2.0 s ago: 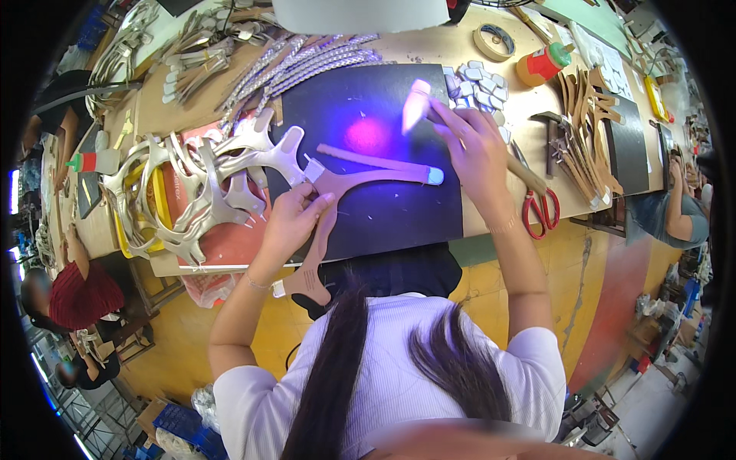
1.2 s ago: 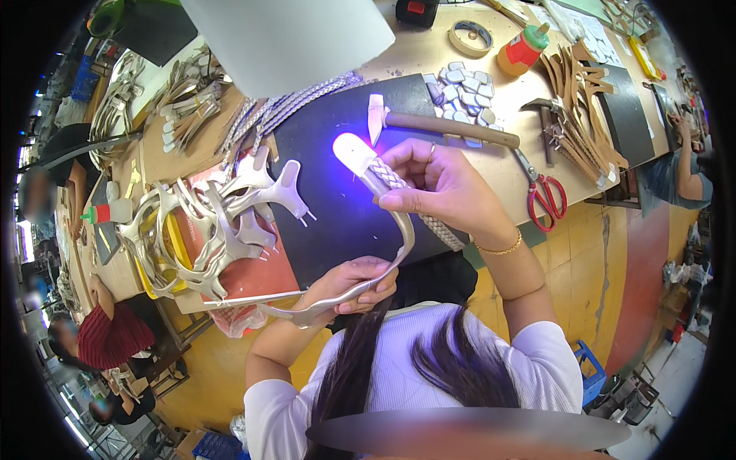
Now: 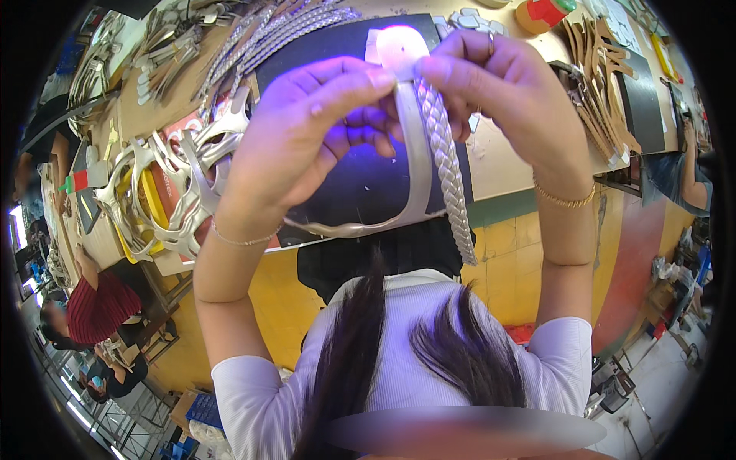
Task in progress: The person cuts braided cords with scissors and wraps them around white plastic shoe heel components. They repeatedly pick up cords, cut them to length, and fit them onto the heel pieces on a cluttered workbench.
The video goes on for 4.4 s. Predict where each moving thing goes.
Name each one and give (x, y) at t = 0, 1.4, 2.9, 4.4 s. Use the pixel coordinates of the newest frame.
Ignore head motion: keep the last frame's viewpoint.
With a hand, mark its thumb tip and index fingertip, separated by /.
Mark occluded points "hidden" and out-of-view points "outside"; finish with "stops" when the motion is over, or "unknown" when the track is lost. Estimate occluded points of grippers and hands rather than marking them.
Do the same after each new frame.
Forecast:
Y-shaped sandal upper with attached braid and end tab: (420, 190) (439, 206) (430, 243) (383, 202)
left hand: (373, 73)/(397, 87) (428, 212)/(426, 187) (407, 247)/(429, 244) (377, 220)/(379, 182)
right hand: (419, 73)/(423, 83) (451, 206)/(456, 188) (454, 251)/(453, 241) (400, 67)/(404, 47)

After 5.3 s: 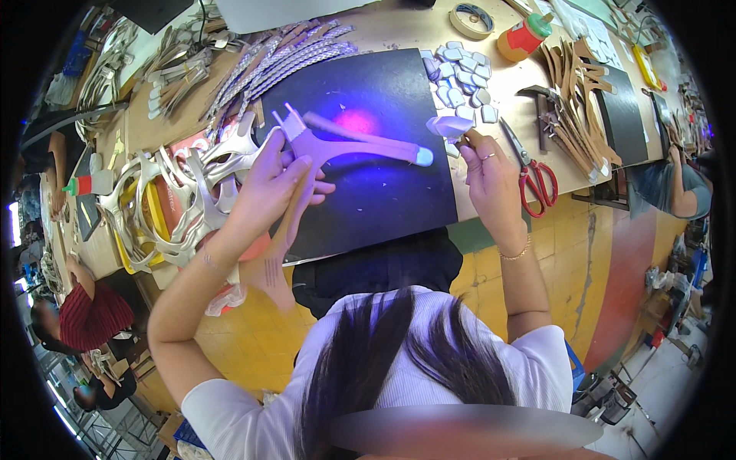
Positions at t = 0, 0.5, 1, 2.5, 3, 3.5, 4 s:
wooden-handled hammer with silver head: (470, 147) (454, 177) (452, 175) (449, 189) (454, 120) stops
Y-shaped sandal upper with attached braid and end tab: (322, 152) (323, 160) (322, 158) (322, 158) (315, 172) (375, 205) (404, 235)
left hand: (306, 158)/(302, 133) (310, 165)/(305, 142) (311, 161)/(304, 131) (310, 164)/(303, 132) (299, 178)/(298, 158) (354, 228)/(381, 223) (395, 263)/(425, 267)
right hand: (460, 149)/(460, 132) (442, 177)/(436, 149) (441, 180)/(434, 148) (432, 185)/(424, 154) (412, 120)/(403, 97) (393, 191)/(393, 190) (388, 203)/(381, 193)

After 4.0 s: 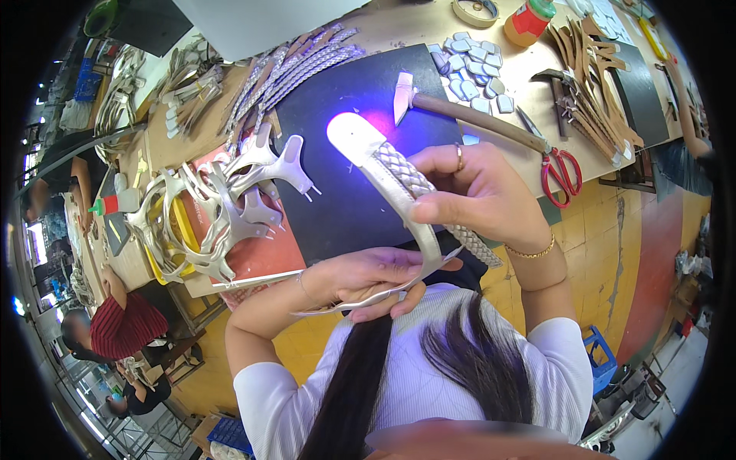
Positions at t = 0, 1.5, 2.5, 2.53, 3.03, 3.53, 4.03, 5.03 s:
red-handled scissors: (552, 159) (552, 159) (552, 159) (552, 159) (551, 157) (600, 186) (444, 243) (430, 236)
Y-shaped sandal upper with attached braid and end tab: (423, 236) (424, 212) (415, 204) (411, 196) (408, 207) (397, 221) (388, 230) (389, 223)
left hand: (417, 264)/(450, 266) (362, 130)/(397, 142) (374, 181)/(382, 175) (376, 184)/(384, 177) (373, 167)/(385, 156) (366, 207)/(362, 184) (360, 218)/(339, 195) (361, 199)/(341, 173)
right hand: (400, 207)/(395, 196) (411, 148)/(418, 164) (401, 203)/(414, 183) (399, 208)/(413, 185) (557, 175)/(566, 159) (586, 185)/(602, 175) (451, 325)/(448, 242) (422, 322)/(432, 250)

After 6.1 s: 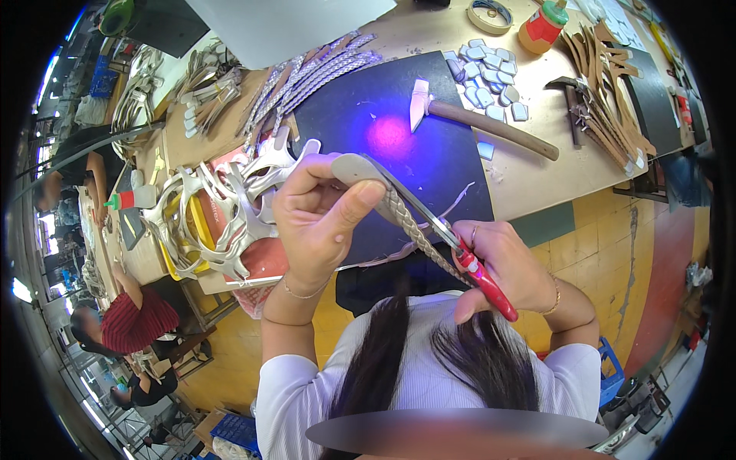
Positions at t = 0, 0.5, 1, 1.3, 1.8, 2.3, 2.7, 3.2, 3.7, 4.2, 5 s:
red-handled scissors: (457, 247) (574, 161) stops
Y-shaped sandal upper with attached braid and end tab: (405, 224) (405, 223) (454, 204) (425, 259) (502, 180) (686, 106) hidden hidden hidden hidden hidden
plain white Y-shaped sandal upper: hidden hidden hidden hidden hidden hidden hidden (239, 193) (234, 197) (376, 213) (383, 209)
left hand: (371, 196)/(353, 170) (349, 174)/(355, 163) (417, 188)/(373, 120) (313, 192)/(295, 95) (434, 201)/(328, 26) (425, 213)/(413, 142) (322, 197)/(308, 164) (261, 197)/(243, 186) (248, 208)/(239, 210) (381, 195)/(369, 180) (389, 184)/(389, 154)
right hand: (442, 331)/(470, 260) (554, 177)/(575, 172) (516, 213)/(523, 164) (514, 165)/(484, 136) (465, 250)/(447, 225) (666, 110)/(672, 98) (614, 87)/(624, 86) (547, 102)/(543, 77) (515, 126)/(507, 101) (508, 114)/(507, 100) (488, 113)/(486, 96)

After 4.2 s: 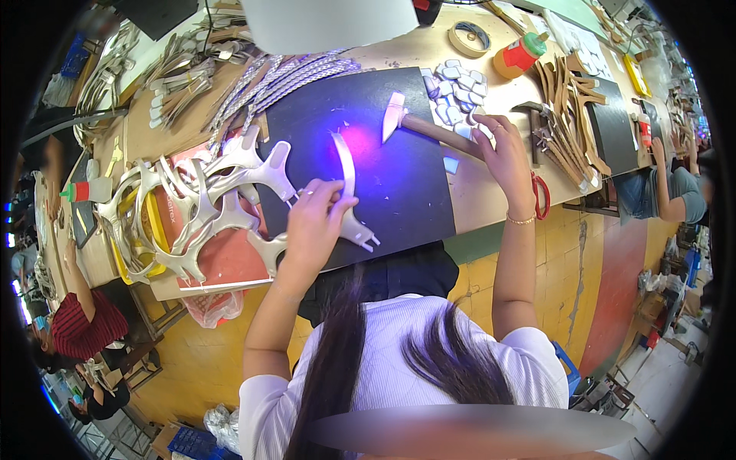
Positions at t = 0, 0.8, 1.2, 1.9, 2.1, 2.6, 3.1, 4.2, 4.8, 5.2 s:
red-handled scissors: (538, 190) (538, 190) (538, 190) (538, 190) (538, 190) (526, 176) (557, 210) (419, 240) (428, 228) (409, 233)
single silver braided strap: hidden hidden hidden (280, 78) (266, 128) (318, 143) (308, 153) (288, 150) (284, 206) (335, 232)
left hand: (348, 203)/(337, 187) (354, 193)/(356, 163) (357, 191)/(357, 157) (357, 176)/(346, 145) (318, 148)/(316, 136) (345, 168)/(344, 159) (340, 173)/(336, 160) (349, 183)/(337, 174) (328, 177)/(315, 165) (367, 203)/(338, 171)
right hand: (475, 132)/(476, 119) (458, 130)/(456, 114) (361, 91)/(358, 82) (295, 81)/(300, 73) (318, 137)/(324, 126) (529, 200)/(541, 185) (546, 200)/(541, 202) (415, 295)/(420, 250) (440, 274)/(414, 242) (416, 280)/(399, 253)

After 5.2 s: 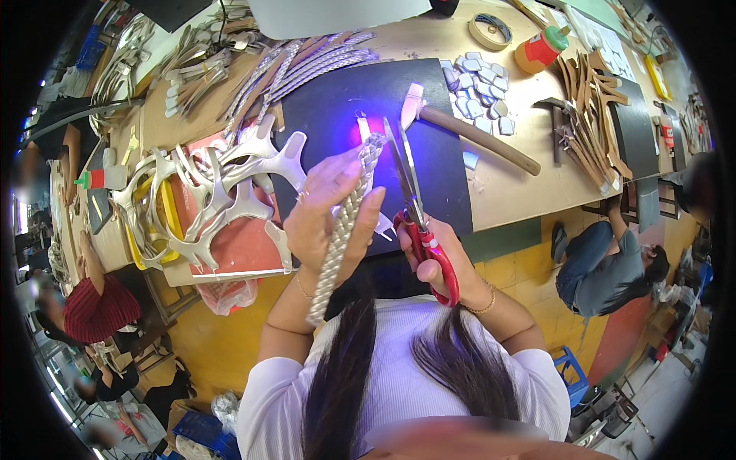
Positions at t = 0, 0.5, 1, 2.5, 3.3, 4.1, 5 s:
red-handled scissors: (422, 228) (424, 228) (427, 227) (565, 190) (545, 179) stops
plain white Y-shaped sandal upper: (374, 216) (374, 216) (374, 216) (374, 216) (333, 220) (342, 216) (332, 228)
single silver braided strap: (345, 224) (388, 221) (395, 221) (349, 200) (367, 194) (371, 186) (378, 205)
left hand: (380, 196)/(349, 161) (400, 197)/(388, 166) (404, 198)/(399, 170) (339, 182)/(340, 147) (370, 195)/(366, 154) (374, 180)/(370, 154) (306, 234)/(294, 218)
right hand: (426, 277)/(412, 248) (417, 276)/(415, 244) (420, 275)/(418, 243) (553, 193)/(564, 202) (547, 188)/(560, 187) (399, 171)/(389, 146) (398, 206)/(376, 166)

